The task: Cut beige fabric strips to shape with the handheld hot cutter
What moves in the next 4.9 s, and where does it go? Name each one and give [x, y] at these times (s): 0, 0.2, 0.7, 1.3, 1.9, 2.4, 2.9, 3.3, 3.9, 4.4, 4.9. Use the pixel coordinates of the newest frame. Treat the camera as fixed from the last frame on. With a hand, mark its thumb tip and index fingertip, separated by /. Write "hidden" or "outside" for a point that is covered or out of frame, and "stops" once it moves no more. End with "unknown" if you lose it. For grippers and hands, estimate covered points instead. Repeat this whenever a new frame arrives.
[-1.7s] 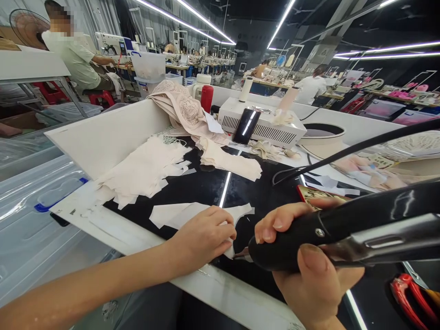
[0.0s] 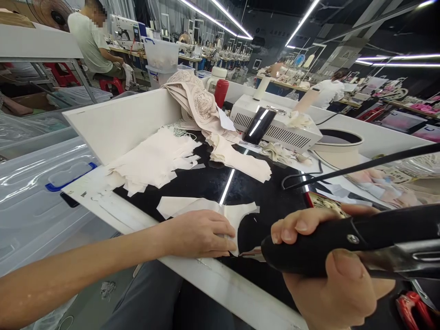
black handheld hot cutter: [368, 242] [371, 246] [373, 243] [373, 241] outside outside outside outside outside outside outside
beige fabric piece: [203, 207] [203, 207] [205, 208] [206, 207] [210, 223] [200, 218] [201, 218] [200, 220] [206, 231] [202, 219] [200, 218]
left hand: [231, 254]/[234, 250] [229, 254]/[234, 251] [231, 255]/[236, 253] [232, 256]/[237, 251] [226, 282]/[231, 269] [251, 250]/[255, 252] [260, 254]/[258, 254] [258, 272]/[258, 259] [282, 324]/[259, 317] [256, 249]/[264, 252] [255, 247]/[261, 248]
right hand: [330, 237]/[349, 212] [338, 238]/[355, 211] [322, 228]/[344, 210] [318, 230]/[344, 209] [384, 219]/[399, 201] [371, 214]/[383, 196] [380, 217]/[388, 199] [396, 221]/[406, 202] [410, 224]/[415, 203] [360, 215]/[371, 217] [386, 217]/[391, 201]

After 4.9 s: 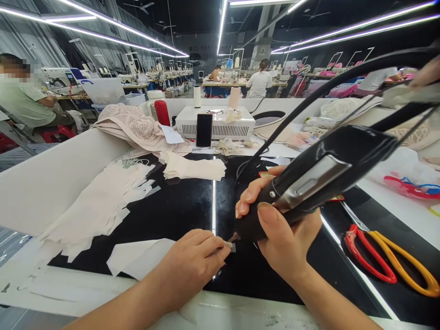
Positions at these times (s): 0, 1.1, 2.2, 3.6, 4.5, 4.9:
black handheld hot cutter: [313, 181] [305, 182] [303, 181] [311, 186] [298, 192] [288, 192]
beige fabric piece: [162, 251] [160, 252] [158, 249] [159, 250] [166, 248] [173, 248]
left hand: [223, 255]/[231, 253] [224, 253]/[230, 250] [216, 252]/[226, 246] [216, 250]/[227, 241] [208, 248]/[218, 252] [208, 249]/[217, 255]

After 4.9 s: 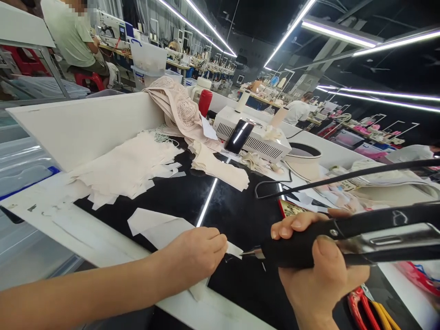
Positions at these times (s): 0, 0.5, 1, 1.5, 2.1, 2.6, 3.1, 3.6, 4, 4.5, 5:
black handheld hot cutter: [357, 237] [329, 219] [344, 230] [353, 237] [366, 236] [373, 234] [366, 221] [352, 214] [353, 219] [347, 216] [366, 223]
beige fabric piece: [177, 231] [178, 231] [177, 231] [175, 229] [183, 241] [180, 236] [179, 234] [176, 232] [175, 232] [176, 227] [183, 224]
left hand: [210, 246]/[218, 255] [219, 248]/[221, 254] [215, 245]/[221, 255] [213, 246]/[223, 255] [230, 271]/[234, 277] [222, 255]/[233, 260] [221, 250]/[236, 250] [220, 255]/[235, 250] [219, 267]/[235, 250] [208, 257]/[219, 253] [189, 250]/[211, 254]
right hand: [310, 227]/[330, 213] [288, 212]/[307, 200] [309, 222]/[329, 208] [315, 228]/[338, 213] [311, 226]/[333, 215] [314, 228]/[333, 215] [302, 215]/[321, 204] [295, 211]/[313, 199] [296, 219]/[305, 202] [291, 215]/[304, 202] [304, 217]/[321, 206]

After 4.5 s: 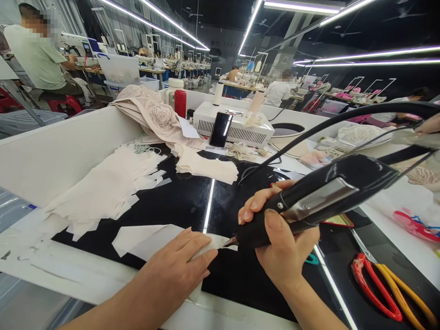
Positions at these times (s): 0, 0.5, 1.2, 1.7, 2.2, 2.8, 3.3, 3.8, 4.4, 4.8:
black handheld hot cutter: [318, 195] [337, 199] [339, 219] [352, 242] [354, 249] [330, 215] [314, 209] [319, 219] [313, 228] [298, 218]
beige fabric piece: [168, 238] [174, 235] [183, 236] [177, 244] [178, 243] [180, 240] [180, 237] [180, 237] [182, 235] [185, 236]
left hand: [205, 262]/[216, 256] [182, 261]/[207, 259] [176, 261]/[201, 256] [221, 269]/[221, 253] [228, 293]/[224, 258] [226, 296]/[225, 258] [225, 291]/[224, 259] [220, 285]/[217, 260] [212, 301]/[216, 265] [215, 302]/[215, 266]
right hand: [266, 206]/[279, 188] [279, 205]/[296, 188] [281, 222]/[299, 201] [294, 240]/[312, 213] [296, 249]/[314, 220] [281, 219]/[293, 197] [259, 215]/[274, 196] [260, 228]/[276, 204] [261, 238]/[277, 210] [256, 224]/[272, 199]

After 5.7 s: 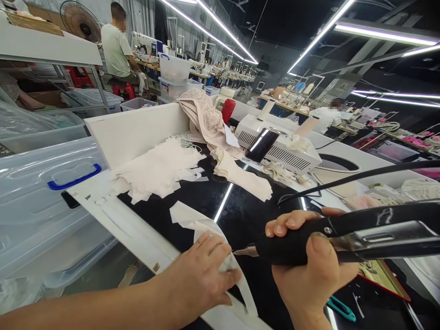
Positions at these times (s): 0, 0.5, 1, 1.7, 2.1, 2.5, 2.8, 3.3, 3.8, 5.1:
black handheld hot cutter: [357, 234] [348, 228] [373, 241] [428, 280] [413, 278] [417, 280] [413, 277] [406, 274] [399, 274] [373, 245]
beige fabric piece: [210, 229] [209, 229] [218, 235] [208, 228] [207, 231] [194, 246] [196, 248] [197, 240] [197, 237] [195, 236]
left hand: [233, 302]/[237, 272] [234, 292]/[234, 271] [205, 243]/[211, 254] [215, 247]/[219, 249] [214, 251]/[217, 254] [218, 255]/[221, 268] [240, 282]/[247, 283] [233, 273]/[238, 268] [227, 269]/[235, 268] [223, 267]/[235, 265]
right hand: [304, 224]/[323, 212] [293, 219]/[312, 208] [318, 225]/[334, 215] [348, 264]/[363, 243] [336, 262]/[354, 242] [334, 263]/[354, 243] [335, 262]/[352, 243] [336, 262]/[351, 243] [339, 263]/[351, 243] [315, 235]/[330, 222]

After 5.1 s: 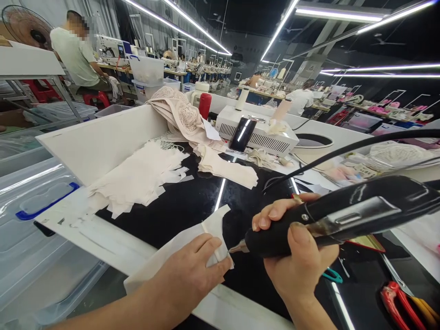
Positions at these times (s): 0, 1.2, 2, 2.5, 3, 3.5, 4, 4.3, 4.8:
black handheld hot cutter: [337, 215] [326, 214] [340, 210] [337, 210] [331, 204] [310, 195] [303, 191] stops
beige fabric piece: [187, 238] [215, 264] [197, 264] [196, 272] [195, 274] [197, 275] [198, 275] [195, 264] [196, 263]
left hand: [217, 264]/[229, 259] [214, 252]/[224, 253] [207, 242]/[217, 241] [200, 270]/[218, 247] [204, 270]/[218, 249] [206, 274]/[219, 250] [208, 273]/[219, 248] [210, 239]/[210, 234] [198, 223]/[214, 233]
right hand: [288, 217]/[301, 200] [283, 218]/[296, 198] [282, 218]/[294, 198] [281, 217]/[294, 199] [277, 210]/[291, 193] [262, 198]/[278, 185] [255, 195]/[272, 184] [256, 196]/[274, 184] [255, 198]/[274, 183]

